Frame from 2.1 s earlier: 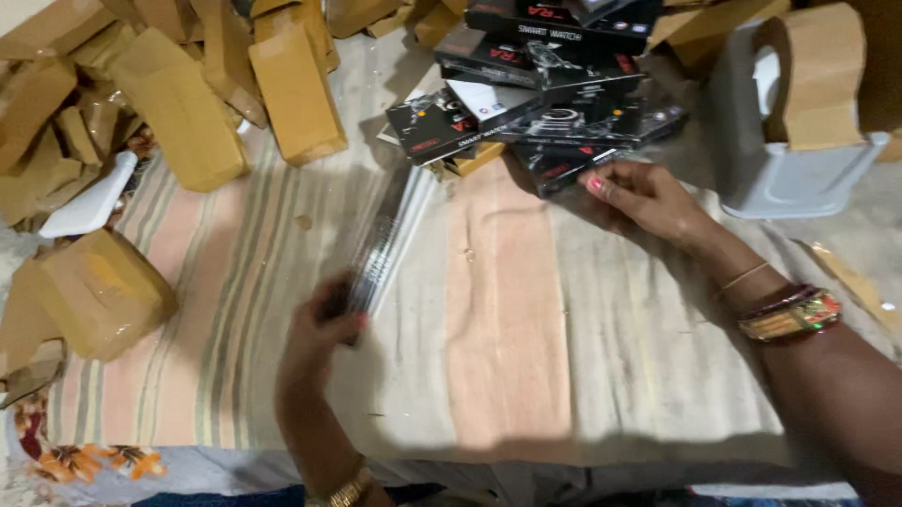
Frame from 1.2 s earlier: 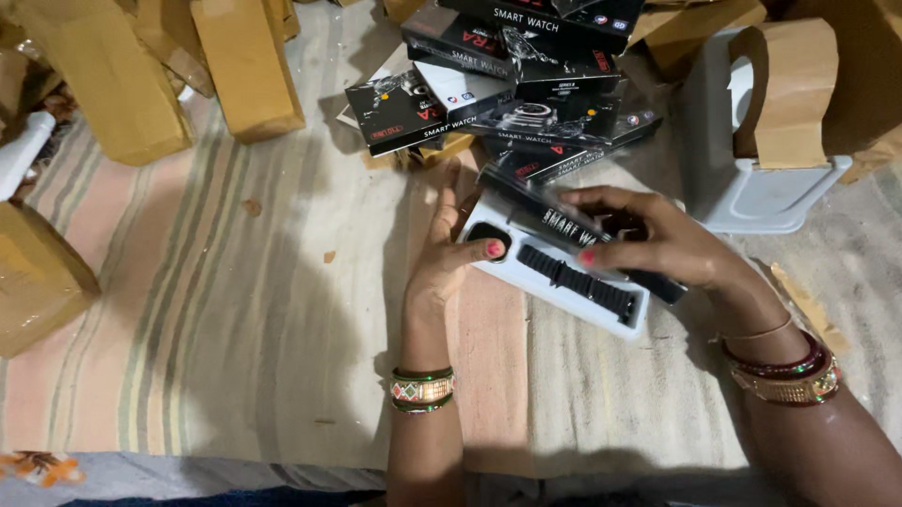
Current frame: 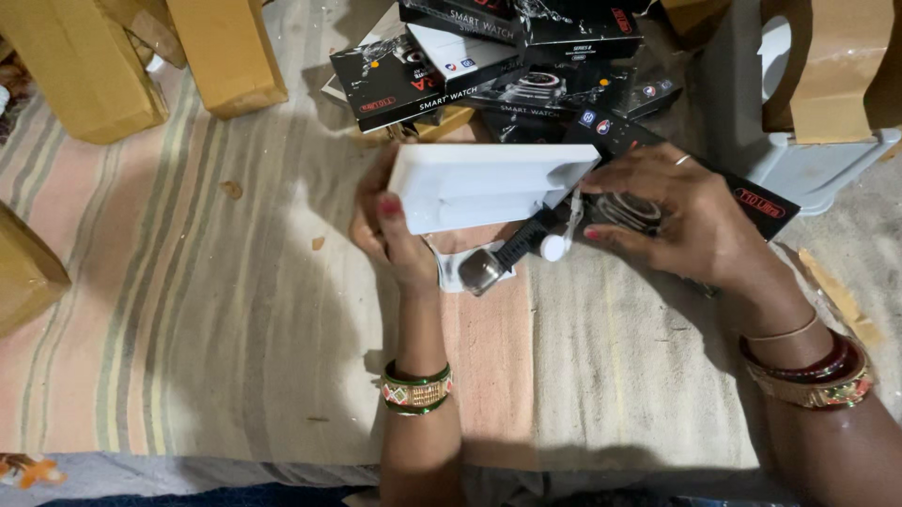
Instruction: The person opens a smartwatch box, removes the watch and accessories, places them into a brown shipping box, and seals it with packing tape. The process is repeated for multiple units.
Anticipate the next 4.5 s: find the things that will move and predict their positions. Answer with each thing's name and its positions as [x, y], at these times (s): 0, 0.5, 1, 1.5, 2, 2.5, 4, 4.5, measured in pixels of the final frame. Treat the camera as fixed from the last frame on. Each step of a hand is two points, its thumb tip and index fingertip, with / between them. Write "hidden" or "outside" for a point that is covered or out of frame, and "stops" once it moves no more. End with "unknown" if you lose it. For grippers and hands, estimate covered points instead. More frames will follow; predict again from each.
white plastic watch tray: [490, 186] [402, 130] [441, 160] [527, 197] [554, 219] [553, 220] [536, 193] [543, 209]
black watch strap: [533, 234] [510, 257] [520, 261] [594, 151] [547, 186] [562, 196] [549, 173] [566, 176]
smartwatch body: [479, 270] [479, 270] [479, 270] [479, 270] [479, 270] [479, 270] [690, 155] [492, 178]
left hand: [392, 190]/[395, 146] [321, 173]/[327, 161] [335, 173]/[354, 168] [433, 178]/[446, 187] [463, 190]/[468, 185] [459, 189]/[464, 184] [437, 163]/[460, 177] [443, 155]/[459, 173]
right hand: [588, 237]/[587, 190] [560, 232]/[554, 206] [544, 257]/[547, 229] [602, 178]/[619, 151] [592, 206]/[583, 194] [600, 207]/[607, 197] [731, 107]/[671, 141] [496, 178]/[486, 139]

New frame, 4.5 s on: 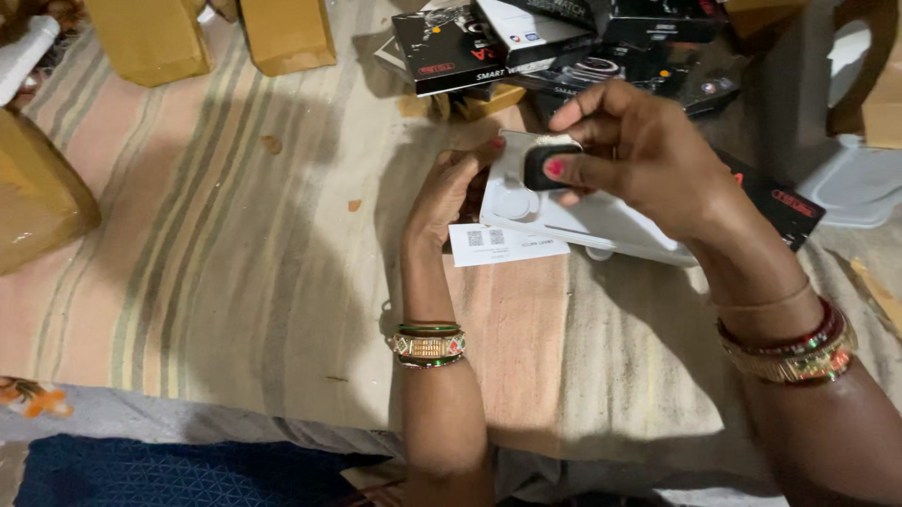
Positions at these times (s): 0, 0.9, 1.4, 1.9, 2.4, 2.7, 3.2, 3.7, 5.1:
black smartwatch box lid: [747, 201] [747, 201] [747, 201] [747, 201] [747, 201] [747, 201] [747, 201] [747, 201] [619, 218]
white plastic watch tray: [589, 208] [590, 194] [539, 123] [542, 155] [550, 164] [552, 159] [554, 167] [557, 200] [555, 257]
black watch strap: [619, 177] [652, 186] [541, 102] [547, 136] [556, 141] [559, 139] [562, 147] [535, 166] hidden
smartwatch body: [552, 166] [505, 193] [451, 159] [464, 171] [471, 176] [473, 175] [475, 179] [472, 193] [494, 223]
white charging cable with puck: [599, 253] hidden hidden [595, 288] [575, 178] [572, 183] [571, 190] hidden hidden
white paper leaflet: [507, 244] [507, 244] [507, 244] [507, 244] [507, 244] [507, 244] [501, 244] [556, 196] [537, 244]
left hand: [496, 143]/[508, 164] [491, 145]/[502, 166] [429, 121]/[443, 135] [440, 127]/[454, 148] [450, 131]/[459, 159] [451, 131]/[458, 163] [454, 134]/[466, 156] [471, 146]/[483, 158] [483, 172]/[478, 182]
right hand: [559, 165]/[554, 126] [523, 192]/[535, 179] [580, 253]/[577, 245] [599, 304]/[566, 279] [618, 168]/[620, 159] [558, 248]/[547, 234] [527, 254]/[511, 227] [589, 195]/[569, 165] [626, 292]/[621, 172]

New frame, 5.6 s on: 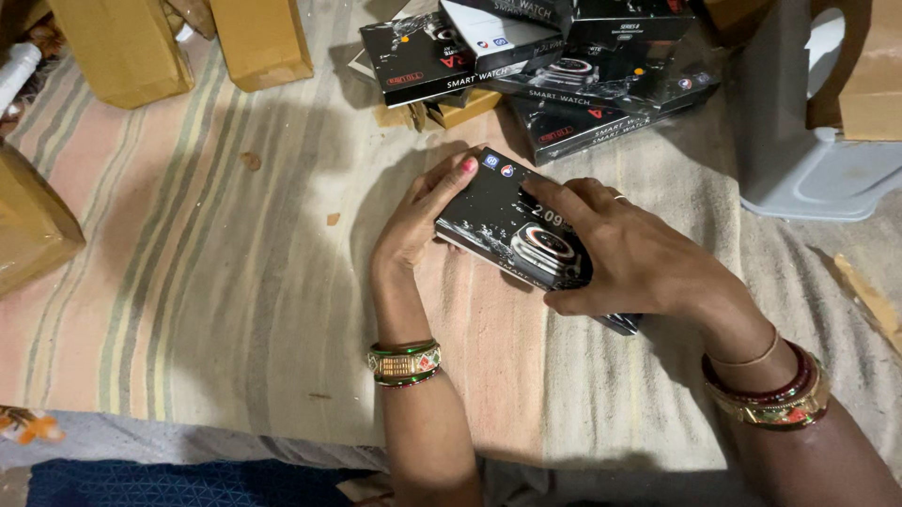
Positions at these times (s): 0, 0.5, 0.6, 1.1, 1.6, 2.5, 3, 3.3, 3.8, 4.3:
black smartwatch box lid: [543, 239] [540, 248] [548, 259] [548, 242] [556, 225] [814, 160] outside outside outside outside
brown shipping box: [262, 39] [262, 39] [262, 39] [262, 39] outside [549, 299] [563, 301] [570, 310] [545, 303] [539, 298]
left hand: [466, 170]/[480, 178] [480, 188]/[488, 168] [486, 197]/[490, 166] [331, 72]/[263, 75] [316, 52]/[260, 69] [661, 485]/[654, 438] [675, 347]/[663, 292] [690, 334]/[676, 263] [655, 361]/[630, 239] [678, 363]/[636, 234]
right hand: [547, 309]/[532, 178] [536, 310]/[518, 180] [537, 301]/[528, 177] [531, 218]/[532, 217] [535, 221]/[532, 220] [802, 127]/[780, 89] outside outside outside [818, 317]/outside

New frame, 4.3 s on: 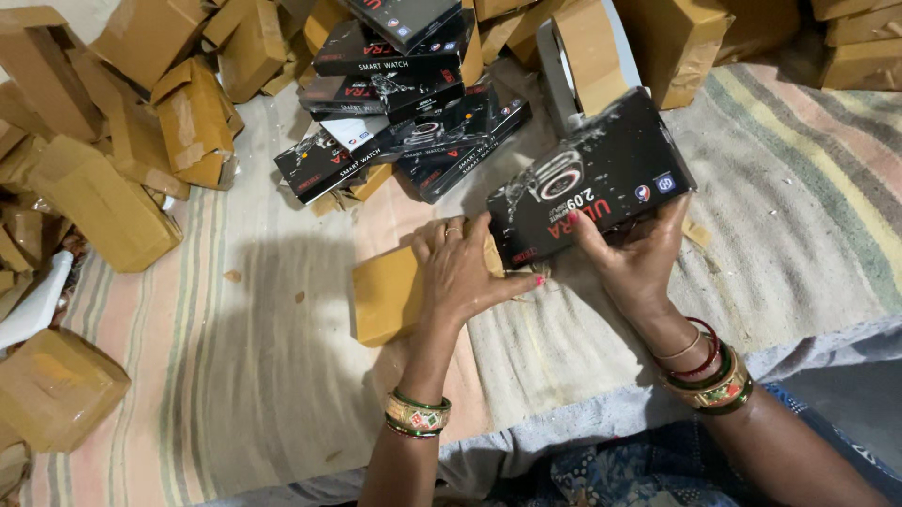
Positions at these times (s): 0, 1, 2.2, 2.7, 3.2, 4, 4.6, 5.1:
black smartwatch box lid: [589, 183] [585, 202] [458, 231] [427, 221] hidden hidden hidden hidden
brown shipping box: [427, 282] [443, 288] [433, 264] [428, 246] [417, 259] [419, 264] [454, 272] [459, 268]
left hand: [539, 290]/[481, 215] [506, 320]/[486, 203] [509, 268]/[447, 207] [503, 242]/[368, 178] [489, 228]/[372, 182] [480, 245]/[408, 200] [547, 239]/[504, 177] [566, 98]/[603, 12]
right hand: [579, 219]/[647, 172] [587, 216]/[668, 140] [503, 261]/[487, 225] [503, 254]/[489, 218] [472, 226]/[475, 204] [464, 260]/[464, 236] [607, 137]/[621, 114] [613, 69]/[630, 77]

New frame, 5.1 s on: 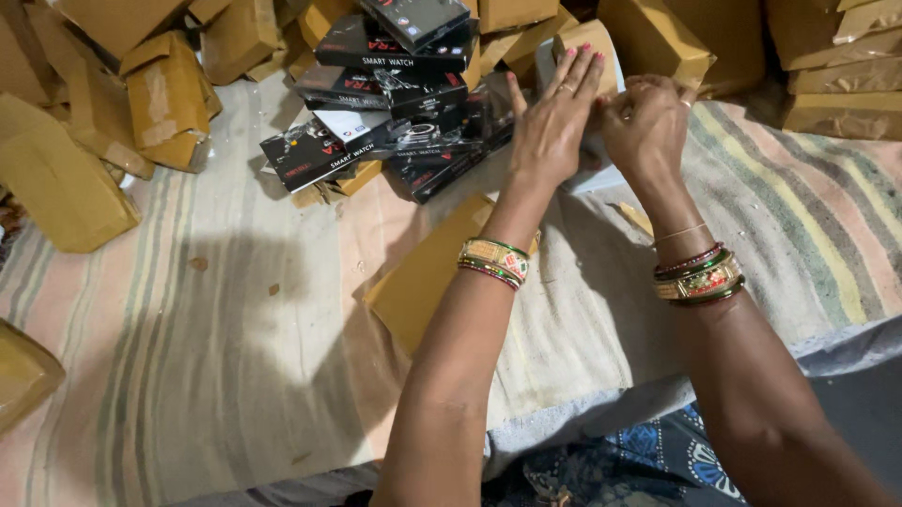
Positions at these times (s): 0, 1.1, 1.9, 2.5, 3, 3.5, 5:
brown shipping box: [444, 275] [450, 281] [444, 273] [433, 286] [434, 287] [465, 272] [467, 253]
piece of brown packing tape: [609, 101] [609, 165] [446, 208] [429, 220] [416, 229] hidden hidden
left hand: [557, 120]/[598, 47] [482, 245]/[491, 193] [473, 223]/[446, 195] [373, 205]/[387, 173] [401, 218]/[401, 207] [421, 275]/[385, 253] [448, 269]/[407, 247]
right hand: [602, 99]/[615, 108] [610, 171]/[618, 177] [462, 213]/[460, 176] [413, 251]/[390, 219] [415, 241]/[410, 213] [522, 211]/[532, 218] [496, 257]/[495, 218]

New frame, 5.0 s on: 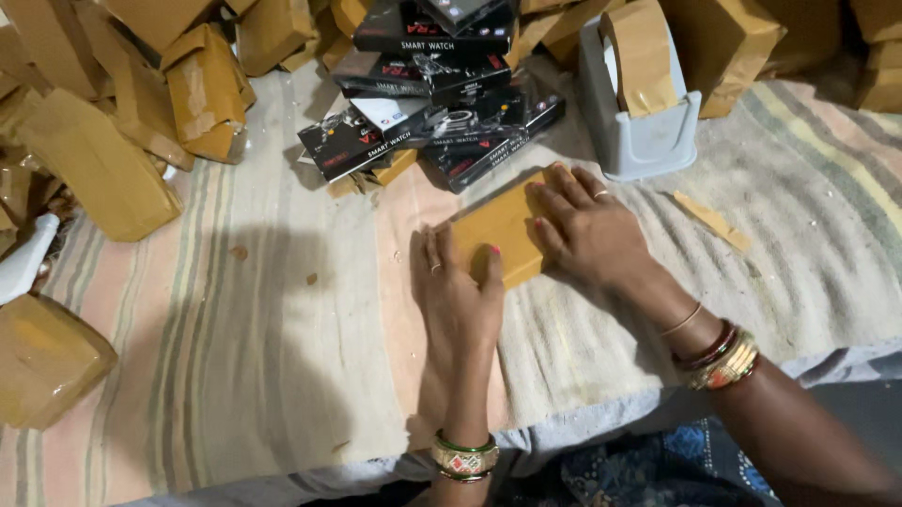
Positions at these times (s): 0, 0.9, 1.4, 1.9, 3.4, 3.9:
brown shipping box: [505, 232] [499, 209] hidden hidden hidden hidden
black smartwatch box: [459, 10] [459, 10] [459, 10] [459, 10] [437, 136] [449, 162]
left hand: [487, 248]/[444, 226] [450, 265]/[411, 234] [451, 265]/[414, 237] [456, 262]/[424, 237] [445, 206]/[436, 211] [538, 214]/[447, 177]
right hand: [536, 236]/[536, 195] [548, 249]/[499, 160] unknown

